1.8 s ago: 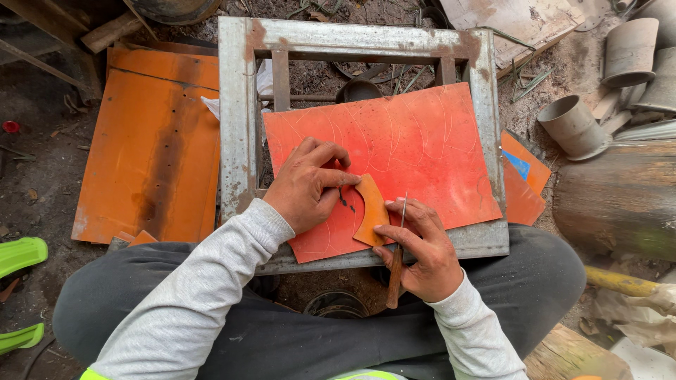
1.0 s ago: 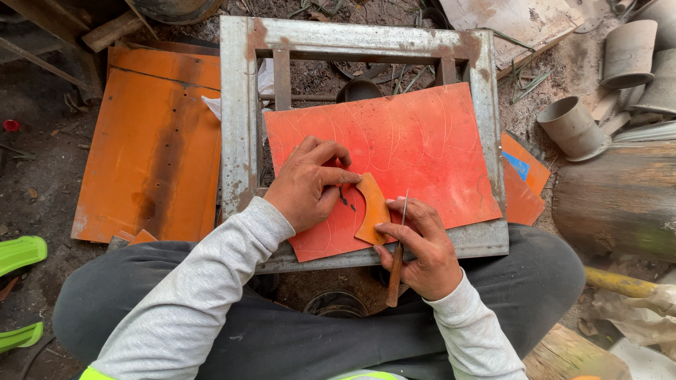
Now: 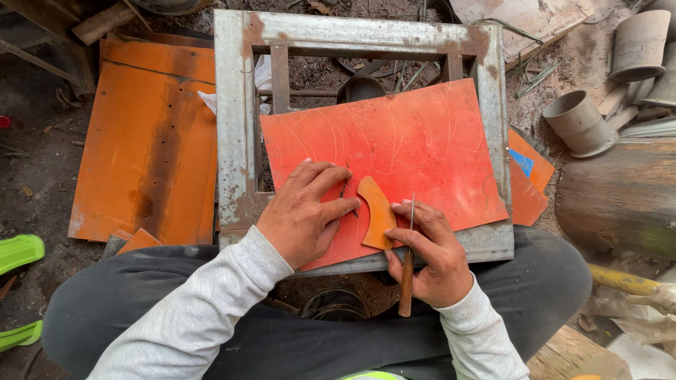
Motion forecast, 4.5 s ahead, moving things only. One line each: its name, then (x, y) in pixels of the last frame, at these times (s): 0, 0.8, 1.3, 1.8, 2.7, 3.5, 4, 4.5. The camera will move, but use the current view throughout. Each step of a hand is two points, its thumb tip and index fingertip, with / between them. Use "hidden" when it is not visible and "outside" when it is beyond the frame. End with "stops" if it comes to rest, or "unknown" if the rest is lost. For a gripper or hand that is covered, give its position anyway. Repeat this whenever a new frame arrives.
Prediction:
wooden-handled scribing awl: (409, 264) (415, 263) (409, 263) (404, 266) (405, 264) (409, 263) (435, 243) (420, 252)
left hand: (337, 219)/(354, 202) (333, 219)/(357, 196) (341, 212)/(364, 190) (339, 208)/(361, 191) (333, 207)/(357, 183) (373, 244)/(372, 206) stops
right hand: (391, 253)/(391, 232) (400, 251)/(396, 235) (390, 254)/(390, 236) (385, 254)/(388, 236) (385, 253)/(390, 235) (390, 253)/(395, 228) (403, 229)/(402, 212) (384, 249)/(394, 228)

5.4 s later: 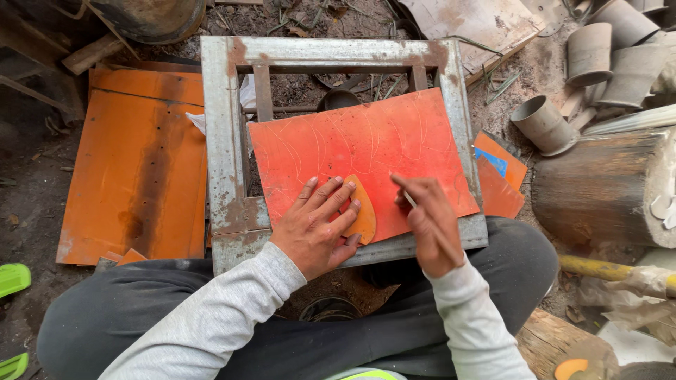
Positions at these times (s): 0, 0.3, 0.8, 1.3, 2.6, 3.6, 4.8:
small curved orange template: (362, 209) (363, 210) (362, 211) (365, 212) (351, 193) (357, 209) (349, 183)
wooden-handled scribing awl: (432, 229) (414, 192) (413, 213) (428, 308) (379, 136) (428, 165) (371, 224)
left hand: (355, 238)/(356, 203) (354, 239)/(354, 206) (355, 240)/(355, 205) (356, 240)/(358, 208) (369, 235)/(362, 220) (357, 241)/(353, 203) (362, 240)/(334, 176)
right hand: (405, 213)/(394, 187) (391, 179)/(382, 178) (394, 199)/(380, 199) (406, 289)/(392, 279) (354, 146)/(357, 159) (400, 171)/(398, 179) (355, 210)/(349, 196)

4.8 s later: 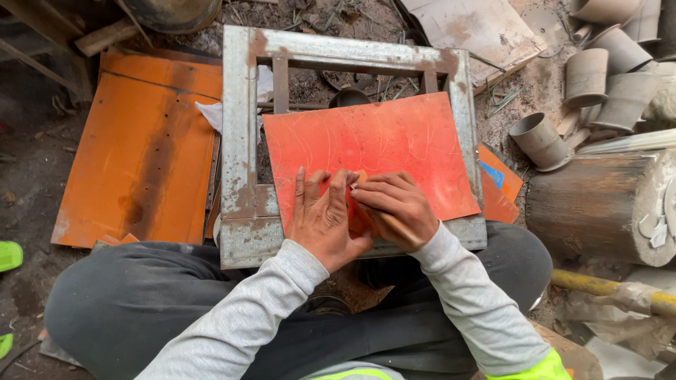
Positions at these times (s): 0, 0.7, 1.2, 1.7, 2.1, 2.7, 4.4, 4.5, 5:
small curved orange template: (361, 176) (357, 218) (355, 241) (380, 218) (374, 219) stops
wooden-handled scribing awl: (382, 216) (440, 213) (451, 226) (406, 263) (403, 263) (397, 264) hidden (395, 265) (394, 262)
left hand: (370, 234)/(348, 168) (365, 245)/(351, 206) (337, 253)/(338, 239) (348, 205)/(352, 189) (343, 210)/(345, 199) (342, 206)/(345, 197) (338, 205)/(341, 198) (338, 205)/(341, 197) (350, 226)/(358, 206)
right hand: (367, 202)/(362, 188) (416, 200)/(403, 196) (424, 212)/(410, 208) (383, 255)/(389, 227) (379, 258)/(383, 233) (369, 264)/(378, 239) unknown

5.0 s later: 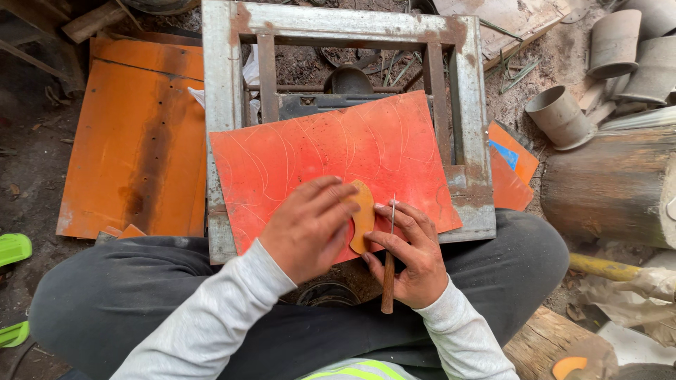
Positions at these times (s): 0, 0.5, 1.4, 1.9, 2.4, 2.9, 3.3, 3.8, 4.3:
small curved orange template: (363, 214) (363, 217) (363, 215) (363, 216) (365, 218) (363, 219) (353, 207) (344, 195) (340, 195)
wooden-handled scribing awl: (390, 261) (450, 238) (416, 189) (419, 299) (397, 316) (448, 305) (387, 149) (365, 131) (357, 140)
left hand: (342, 224)/(350, 203) (353, 247)/(354, 219) (352, 253)/(354, 223) (355, 253)/(358, 222) (353, 251)/(361, 230) (352, 247)/(362, 228) (364, 249)/(359, 236) (366, 244)/(357, 234) (365, 243)/(358, 233)
right hand: (367, 256)/(370, 234) (424, 224)/(411, 209) (386, 183)/(378, 182) (391, 280)/(386, 277) (376, 291)/(373, 283) (421, 275)/(418, 267) (368, 169)/(372, 171) (343, 160)/(343, 158) (342, 166)/(345, 166)

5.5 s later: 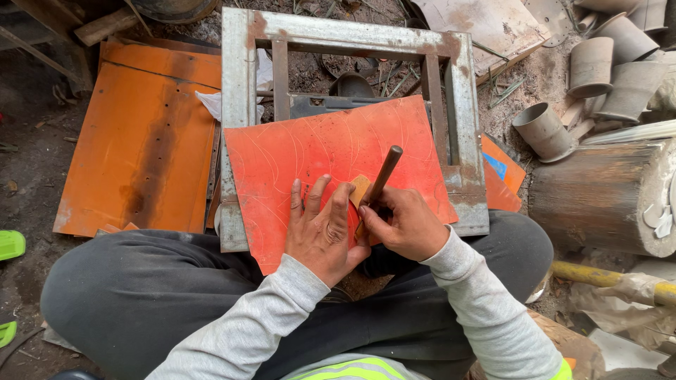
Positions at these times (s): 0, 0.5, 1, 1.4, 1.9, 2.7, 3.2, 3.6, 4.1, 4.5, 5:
small curved orange template: (360, 194) (363, 184) (352, 211) (341, 225) (342, 246) (386, 197) (384, 207) stops
wooden-handled scribing awl: (378, 185) (388, 223) (446, 214) (447, 211) (446, 212) (417, 245) stops
left hand: (364, 240)/(349, 183) (366, 240)/(345, 179) (352, 235)/(346, 197) (325, 267)/(338, 240) (325, 274)/(337, 254) (360, 180)/(363, 169) (365, 191)/(368, 181) (358, 185)/(364, 175) stops
right hand: (364, 211)/(363, 207) (369, 210)/(361, 200) (424, 198)/(409, 194) (424, 195)/(409, 193) (425, 192)/(410, 192) (394, 235)/(402, 217) (390, 243)/(395, 219) stops

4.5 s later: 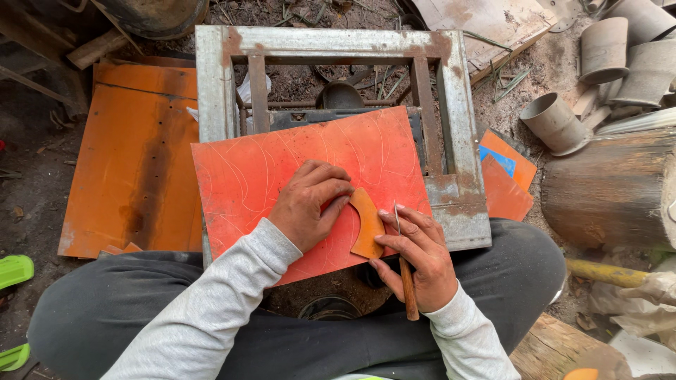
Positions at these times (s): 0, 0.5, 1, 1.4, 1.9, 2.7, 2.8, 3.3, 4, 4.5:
left hand: (345, 198)/(347, 190) (344, 201)/(349, 193) (335, 201)/(349, 195) stops

